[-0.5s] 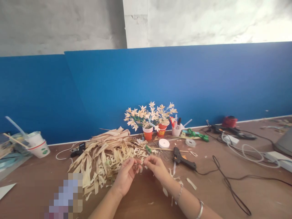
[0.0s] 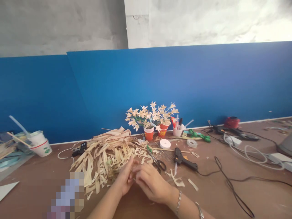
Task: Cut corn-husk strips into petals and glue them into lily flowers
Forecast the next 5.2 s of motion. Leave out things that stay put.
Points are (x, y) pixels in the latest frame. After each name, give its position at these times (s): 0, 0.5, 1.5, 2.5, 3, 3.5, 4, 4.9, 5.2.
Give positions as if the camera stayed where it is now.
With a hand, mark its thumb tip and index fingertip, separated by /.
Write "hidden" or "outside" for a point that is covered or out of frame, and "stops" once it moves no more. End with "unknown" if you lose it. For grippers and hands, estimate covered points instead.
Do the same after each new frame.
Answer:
small corn-husk flower in progress: (136, 167) (138, 166) (142, 162) (142, 165) (142, 167) (141, 165) (142, 166) (136, 158) (144, 165)
left hand: (133, 155)/(138, 163) (131, 155)/(146, 168) (142, 164)/(142, 164) (143, 165)/(141, 169) (143, 167)/(140, 167) (142, 163)/(141, 168) (143, 164)/(142, 170) (136, 160)/(136, 158) (143, 168)/(147, 164)
right hand: (139, 180)/(137, 183) (134, 190)/(132, 194) (144, 163)/(145, 167) (147, 168)/(143, 168) (142, 167)/(145, 171) (142, 166)/(144, 167) (143, 167)/(140, 166) (149, 163)/(146, 163) (148, 167)/(145, 170)

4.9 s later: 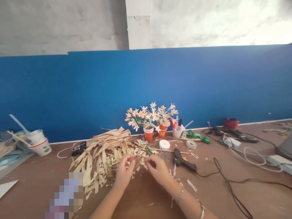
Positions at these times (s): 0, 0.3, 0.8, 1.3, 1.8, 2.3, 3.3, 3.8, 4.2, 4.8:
small corn-husk flower in progress: (135, 159) (143, 166) (143, 163) (142, 162) (140, 165) (141, 164) (143, 164) (143, 163) (145, 167) (145, 166)
left hand: (135, 160)/(135, 158) (142, 168)/(146, 164) (141, 167)/(144, 167) (139, 163)/(141, 167) (139, 160)/(140, 164) (145, 166)/(143, 157) (144, 166)/(143, 171) (144, 165)/(143, 170) (145, 166)/(145, 166) (145, 167)/(145, 170)
right hand: (148, 163)/(146, 164) (147, 167)/(144, 170) (148, 163)/(144, 166) (148, 161)/(146, 165) (142, 168)/(144, 171) (142, 167)/(141, 168) (145, 162)/(147, 167) (145, 159)/(143, 159) (145, 161)/(146, 167) (145, 162)/(147, 168)

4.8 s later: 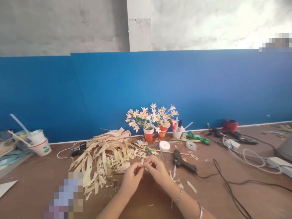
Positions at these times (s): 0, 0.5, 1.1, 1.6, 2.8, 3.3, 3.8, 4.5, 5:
black hot glue gun: (180, 161) (180, 161) (180, 161) (180, 161) (179, 148) (155, 168) (152, 172) stops
small corn-husk flower in progress: (145, 167) (145, 167) (145, 167) (146, 166) (141, 164) stops
left hand: (145, 167)/(145, 171) (143, 168)/(144, 172) (143, 169)/(144, 172) (141, 168)/(144, 170) (139, 164)/(140, 167) stops
right hand: (145, 163)/(148, 169) (146, 161)/(148, 166) (145, 163)/(147, 167) (146, 161)/(149, 165) (171, 151)/(173, 153) (156, 172)/(154, 170) (155, 175)/(154, 173) stops

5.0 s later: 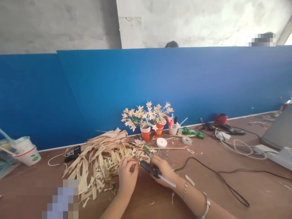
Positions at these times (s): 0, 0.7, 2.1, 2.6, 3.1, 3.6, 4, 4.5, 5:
black hot glue gun: (151, 169) (155, 164) (176, 154) stops
small corn-husk flower in progress: (138, 162) (141, 164) (135, 160) (138, 163) (144, 167) stops
corn-husk petal: hidden hidden hidden (152, 166) (147, 165) stops
left hand: (136, 163)/(138, 165) (138, 166)/(141, 167) (134, 161)/(134, 164) (136, 164)/(137, 166) (141, 168)/(143, 170) (141, 169)/(144, 171) (142, 170)/(145, 171) (142, 170)/(146, 172) (143, 169)/(144, 166)
right hand: (154, 173)/(153, 171) (158, 170)/(157, 166) (170, 176)/(161, 177) (157, 170)/(152, 169) (151, 166)/(149, 167) (150, 165)/(149, 167) (151, 166)/(149, 167) (149, 163)/(147, 163) (149, 163)/(148, 165)

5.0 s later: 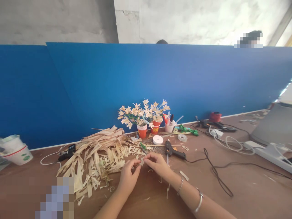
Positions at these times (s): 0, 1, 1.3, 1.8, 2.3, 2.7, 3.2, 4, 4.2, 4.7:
black hot glue gun: (171, 151) (171, 151) (171, 151) (171, 151) (171, 151) (171, 151) (172, 149) (167, 144) (152, 157) (148, 166)
small corn-husk flower in progress: (141, 164) (142, 164) (142, 163) (141, 163) (141, 163) (141, 163) (137, 161) (134, 159) stops
left hand: (139, 166)/(141, 163) (141, 165)/(142, 167) (141, 165)/(142, 166) (140, 164)/(141, 164) (139, 164)/(141, 164) (138, 165)/(139, 167) (136, 162)/(137, 165) (132, 160)/(133, 162) stops
right hand: (145, 160)/(144, 162) (144, 160)/(146, 164) (144, 160)/(145, 163) (145, 158)/(146, 160) (144, 160)/(147, 164) (145, 160)/(148, 164) (168, 151)/(166, 147) (165, 148)/(163, 145) (153, 161)/(154, 162) (149, 170)/(148, 168)

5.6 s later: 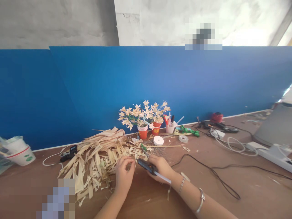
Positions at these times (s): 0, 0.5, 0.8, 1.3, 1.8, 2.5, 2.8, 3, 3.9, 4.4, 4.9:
black hot glue gun: (148, 167) (150, 163) (158, 149) (173, 149) (176, 152) stops
right hand: (150, 171)/(149, 169) (152, 168)/(152, 166) (161, 153)/(161, 150) (176, 154)/(178, 149) (146, 160)/(143, 162) (146, 159)/(140, 160) (143, 154)/(139, 156) (141, 156)/(139, 157) (140, 158)/(140, 159) (139, 157)/(140, 158) (108, 184)/(100, 176)

